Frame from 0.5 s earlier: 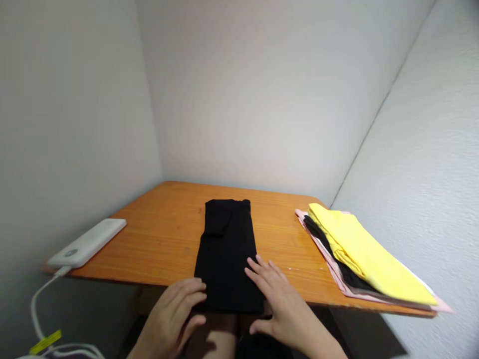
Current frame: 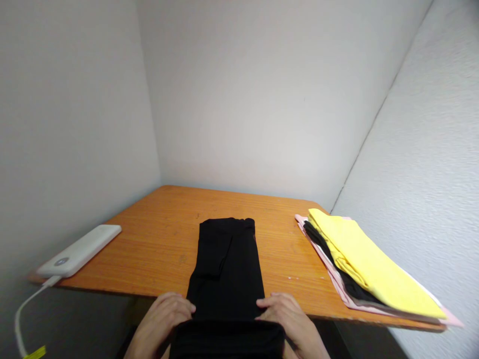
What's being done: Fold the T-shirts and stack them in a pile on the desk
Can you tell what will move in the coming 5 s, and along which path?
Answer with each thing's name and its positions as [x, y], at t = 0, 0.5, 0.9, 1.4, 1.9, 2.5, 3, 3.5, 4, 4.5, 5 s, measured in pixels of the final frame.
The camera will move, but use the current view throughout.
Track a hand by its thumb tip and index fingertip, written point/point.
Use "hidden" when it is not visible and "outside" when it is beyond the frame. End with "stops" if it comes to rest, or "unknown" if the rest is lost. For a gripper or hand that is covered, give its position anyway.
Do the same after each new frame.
black T-shirt: [227, 284] [230, 261] [232, 257] [232, 257] [240, 262] [392, 245] [364, 258] [359, 273] [306, 264] [165, 154] [136, 197]
pile of yellow, black and white T-shirts: [367, 267] [367, 267] [367, 267] [367, 267] [367, 267] [367, 267] [367, 267] [352, 273] [305, 275] [188, 160] [151, 188]
pink T-shirt: [341, 291] [341, 291] [341, 291] [341, 291] [341, 291] [341, 291] [341, 291] [363, 327] [316, 334] [213, 145] [180, 180]
left hand: [178, 340]/[192, 331] [209, 240]/[202, 242] [225, 251]/[223, 229] [223, 252]/[220, 231] [226, 251]/[217, 250] [369, 220]/[336, 202] [357, 257]/[338, 235] [349, 272]/[328, 245] [239, 253]/[231, 234] [164, 254]/[158, 241] [163, 253]/[159, 239]
right hand: [274, 330]/[258, 332] [256, 245]/[259, 246] [225, 271]/[235, 244] [229, 272]/[240, 244] [262, 271]/[269, 258] [428, 240]/[433, 234] [388, 265]/[406, 271] [378, 278]/[388, 276] [320, 247]/[317, 235] [182, 144]/[193, 138] [152, 184]/[158, 181]

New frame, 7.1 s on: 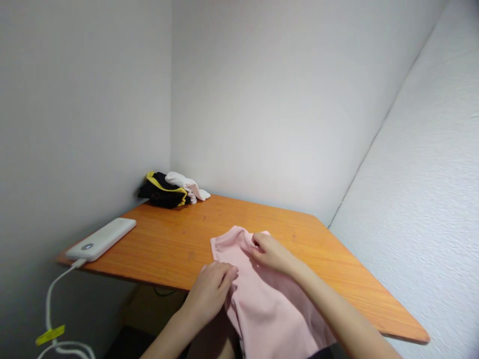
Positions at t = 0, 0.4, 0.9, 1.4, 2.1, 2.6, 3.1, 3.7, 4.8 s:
pink T-shirt: [266, 304] [263, 308] [261, 302] [272, 278] [298, 274] [282, 216] [247, 294] [260, 229] [271, 234]
left hand: [236, 269]/[239, 281] [246, 282]/[251, 274] [250, 295]/[259, 295] [236, 204]/[239, 204] [219, 223]/[222, 228] [168, 136]/[176, 142] [81, 80]/[70, 53] [205, 112]/[202, 113] [242, 177]/[238, 175]
right hand: [253, 251]/[254, 253] [249, 268]/[253, 262] [266, 280]/[267, 277] [336, 253]/[327, 250] [430, 248]/[417, 243] unknown

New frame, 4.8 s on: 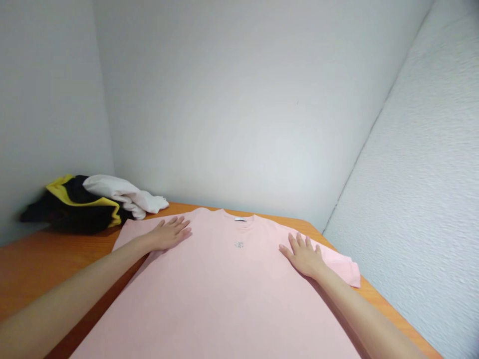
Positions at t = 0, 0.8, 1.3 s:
left hand: [188, 230]/[188, 220] [191, 227]/[191, 216] [219, 281]/[217, 258]
right hand: [281, 248]/[289, 237] [285, 241]/[289, 229] [240, 304]/[247, 269]

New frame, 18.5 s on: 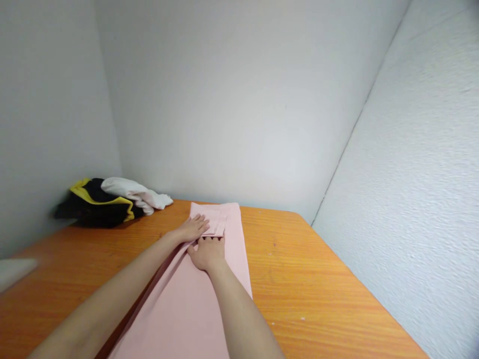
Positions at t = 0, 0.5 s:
pink T-shirt: [199, 284] [194, 295]
right hand: [189, 245]/[199, 237] [180, 281]/[196, 254]

